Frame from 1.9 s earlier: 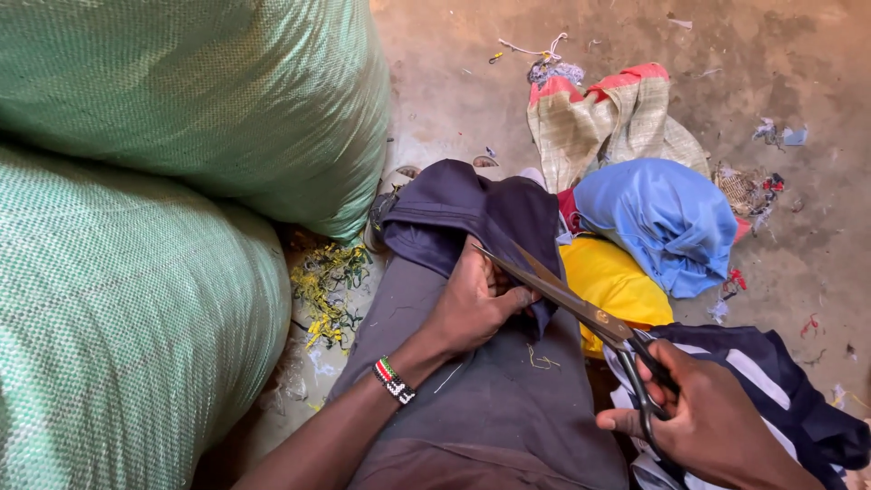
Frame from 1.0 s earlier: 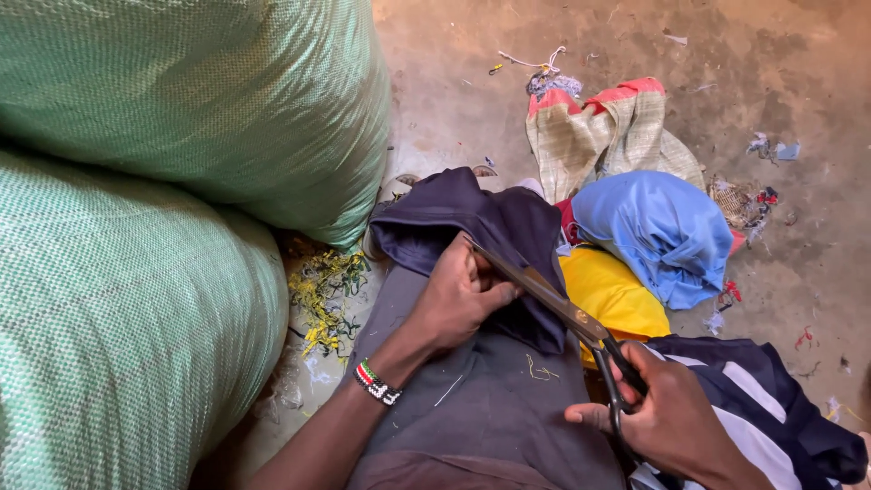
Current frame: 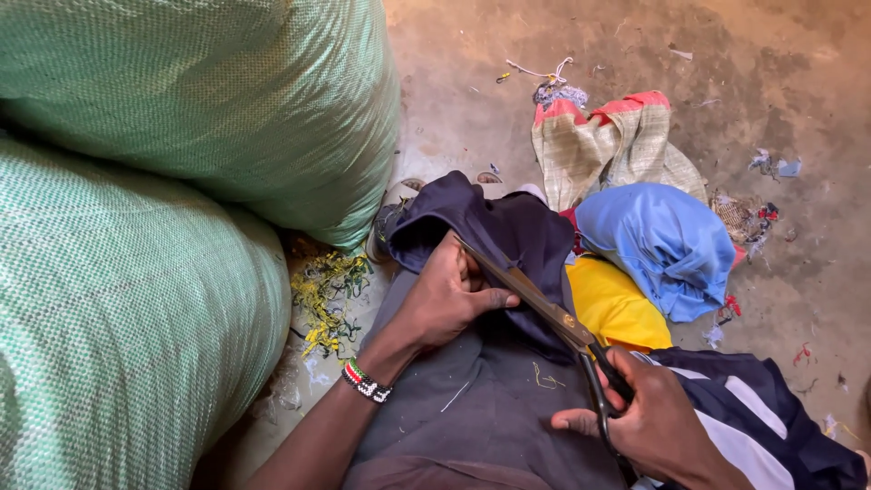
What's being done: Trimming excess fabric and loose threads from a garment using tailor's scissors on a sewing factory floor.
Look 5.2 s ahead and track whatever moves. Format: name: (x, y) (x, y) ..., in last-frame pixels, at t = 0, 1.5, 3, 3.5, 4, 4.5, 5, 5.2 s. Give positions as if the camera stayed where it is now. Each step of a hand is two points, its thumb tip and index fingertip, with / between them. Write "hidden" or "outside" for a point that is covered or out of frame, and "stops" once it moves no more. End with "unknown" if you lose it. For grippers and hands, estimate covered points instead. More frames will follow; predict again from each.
large tailor's scissors: (568, 323) (562, 312) (555, 313) (553, 322) (554, 320) (587, 313) (608, 234) (612, 218)
navy garment with pale lavender sleeves: (490, 231) (508, 229) (520, 240) (526, 240) (525, 243) (521, 255) (511, 261) (522, 258)
left hand: (520, 300)/(497, 247) (510, 285)/(491, 231) (514, 291)/(492, 241) (517, 300)/(499, 249) (517, 299)/(496, 246) (513, 286)/(495, 243) (457, 254)/(435, 210) (471, 229)/(479, 216)
right hand: (550, 419)/(618, 400) (545, 409)/(610, 387) (540, 400)/(601, 384) (539, 405)/(595, 393) (539, 406)/(600, 397) (565, 386)/(606, 390) (562, 294)/(580, 290) (553, 288)/(585, 276)

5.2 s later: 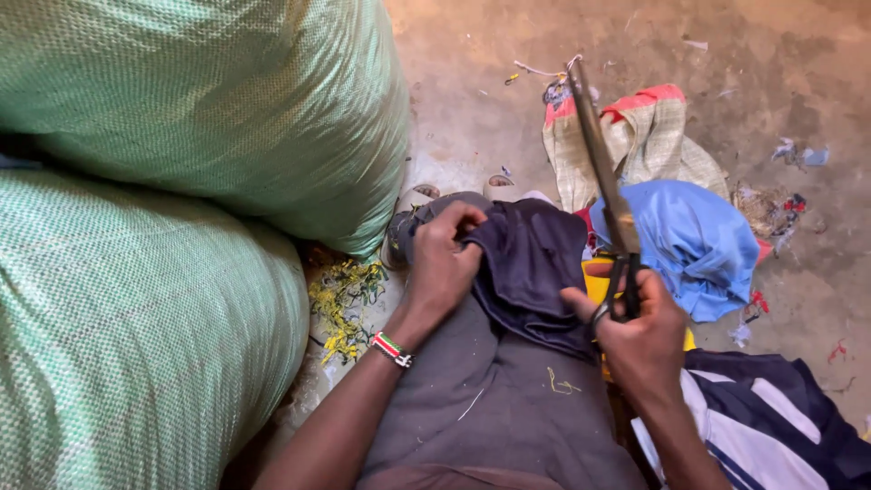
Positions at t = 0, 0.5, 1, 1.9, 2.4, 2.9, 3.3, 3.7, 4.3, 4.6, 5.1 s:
large tailor's scissors: (619, 222) (632, 148) outside (573, 258) (636, 367) (617, 372) (584, 340) (590, 343) (582, 339) (567, 326) (567, 324)
navy garment with pale lavender sleeves: (531, 265) (535, 251) (570, 183) (475, 259) (464, 246) (475, 244) (472, 243) (473, 241) (476, 238) (473, 237) (469, 233)
left hand: (478, 238)/(486, 225) (494, 209)/(497, 190) (401, 105)/(416, 81) (512, 326)/(495, 317) (517, 309)/(487, 286) (533, 327)/(516, 303) (532, 328)/(526, 314) (528, 325)/(513, 300) (501, 297)/(490, 280) (506, 301)/(483, 267) (486, 287)/(475, 273)
right hand: (563, 294)/(595, 281) (601, 222)/(609, 216) (731, 294)/(780, 279) (526, 337)/(545, 328) (632, 450)/(678, 442) (613, 456)/(667, 447) (578, 431)/(624, 400) (589, 438)/(642, 415) (581, 419)/(640, 415) (561, 414)/(628, 400) (566, 400)/(616, 396)

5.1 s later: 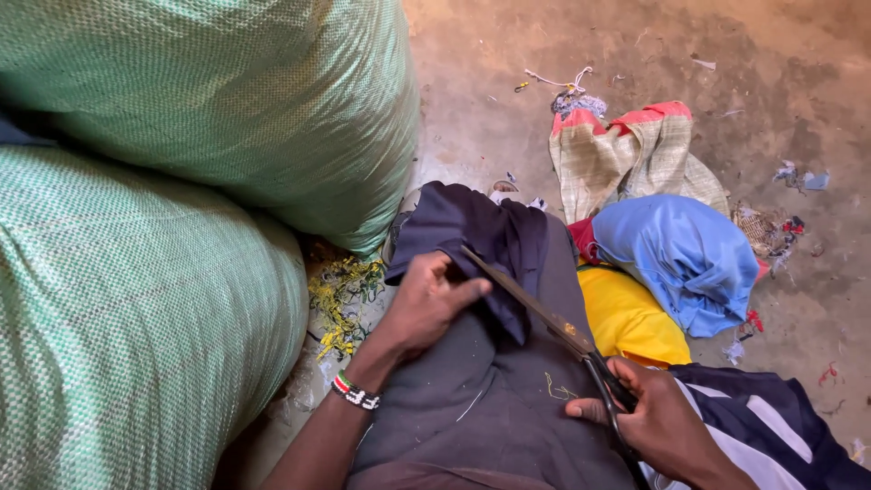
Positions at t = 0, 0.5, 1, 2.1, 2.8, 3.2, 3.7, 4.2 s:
large tailor's scissors: (569, 331) (552, 314) (550, 317) (550, 312) (539, 302) (528, 294) (532, 303) (525, 294)
navy garment with pale lavender sleeves: (479, 234) (482, 236) (483, 239) (493, 246) (493, 242) stops
left hand: (493, 289)/(482, 274) (502, 299)/(484, 268) (495, 295)/(476, 254) (477, 272)/(469, 258) (466, 263)/(450, 255) (483, 279)/(463, 227) (469, 269)/(443, 242) (480, 286)/(462, 243)
right hand: (564, 406)/(614, 405) (552, 392)/(601, 386) (539, 408)/(600, 389) (546, 385)/(600, 383) (535, 377)/(588, 371) (516, 380)/(570, 362) (523, 388)/(580, 374) (525, 372)/(577, 362)

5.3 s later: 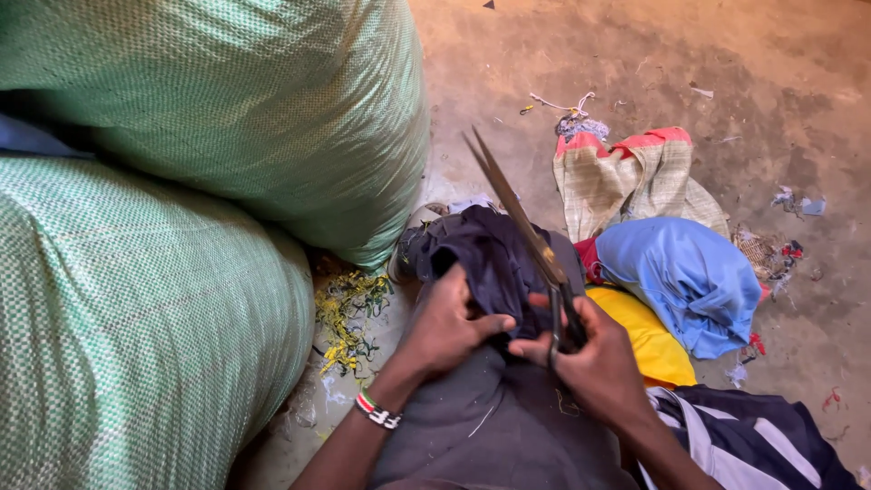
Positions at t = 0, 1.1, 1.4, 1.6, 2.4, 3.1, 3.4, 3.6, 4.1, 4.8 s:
large tailor's scissors: (546, 256) (817, 298) outside (751, 320) (652, 238) (607, 261) (606, 261) (603, 262) (618, 265) (614, 296)
navy garment with pale lavender sleeves: (490, 259) (702, 219) (578, 266) (529, 270) (538, 256) (534, 260) (531, 261) (525, 264) (545, 249) (535, 272)
left hand: (510, 319)/(500, 268) (527, 122)/(536, 114) (438, 257)/(444, 266) (420, 270)/(424, 261) (490, 144)/(487, 102) (417, 225)/(411, 209) (452, 278)/(441, 289) (482, 277)/(461, 288) (526, 201)/(557, 214) (480, 305)/(472, 280)

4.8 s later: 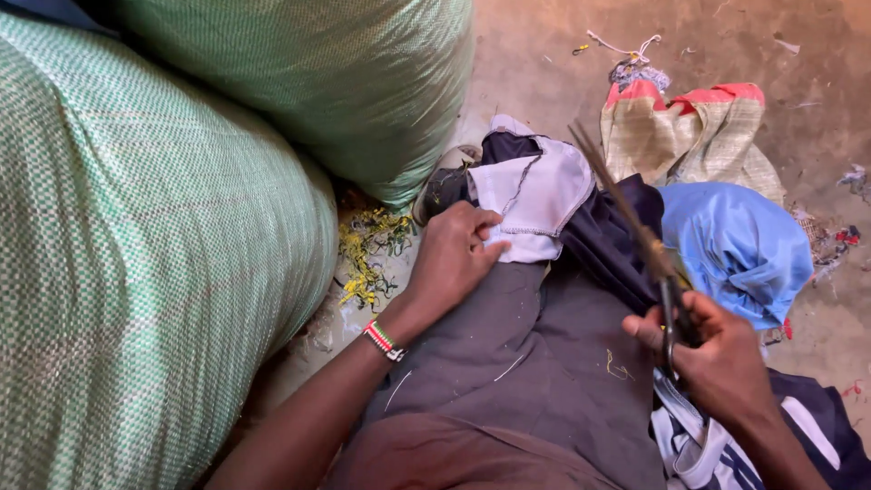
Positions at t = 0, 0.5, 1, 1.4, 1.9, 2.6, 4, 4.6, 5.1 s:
large tailor's scissors: (655, 253) (601, 317) (592, 319) (574, 320) (642, 292) (628, 280) (644, 168) (621, 141) (626, 112)
navy garment with pale lavender sleeves: (572, 218) (574, 216) (576, 217) (577, 213) (577, 212) (575, 211) (575, 199) (580, 177) (579, 175)
left hand: (506, 248)/(500, 221) (487, 219)/(486, 223) (482, 215)/(486, 222) (483, 223)/(488, 235) (487, 236)/(493, 237) (440, 230)/(457, 233) (551, 234)/(555, 208) (562, 189)/(576, 146) (554, 190)/(557, 167)
right hand: (631, 324)/(659, 332) (659, 372)/(669, 390) (662, 352)/(660, 385) (635, 355)/(643, 387) (660, 380)/(723, 367) (693, 357)/(709, 337) (577, 242)/(607, 239) (589, 214)/(618, 218) (574, 194)/(589, 196)

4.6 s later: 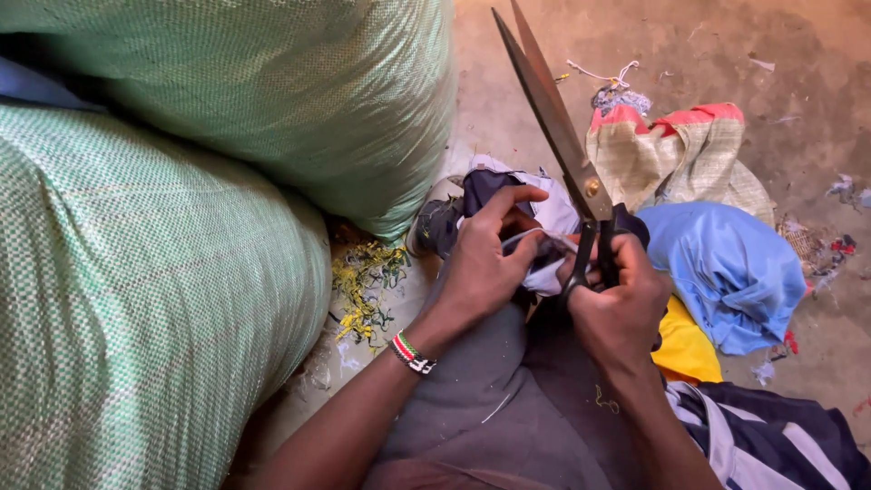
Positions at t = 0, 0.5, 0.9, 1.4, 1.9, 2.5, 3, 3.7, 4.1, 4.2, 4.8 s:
large tailor's scissors: (589, 188) (593, 159) (545, 174) (537, 179) (628, 261) (613, 290) (600, 213) (601, 297) (658, 379) (648, 376) (588, 332)
navy garment with pale lavender sleeves: (551, 225) (551, 223) (526, 230) (529, 232) (540, 249) (546, 249) (538, 245) (539, 243) (562, 252) (567, 253) (553, 251)
left hand: (535, 236)/(545, 196) (526, 239)/(528, 217) (494, 239)/(496, 239) (486, 226)/(492, 233) (478, 221)/(481, 231) (487, 229)/(487, 238) (401, 203)/(397, 214) (506, 274)/(456, 220) (542, 294)/(520, 246) (546, 303)/(525, 255) (526, 314)/(520, 309)
right hand: (565, 258)/(592, 262) (550, 238)/(565, 238) (519, 243)/(533, 238) (516, 248)/(532, 250) (638, 354)/(694, 339) (685, 371)/(705, 350) (570, 295)/(592, 277) (580, 381)/(607, 376) (645, 472)/(701, 470) (635, 465)/(694, 464) (565, 436)/(632, 403)

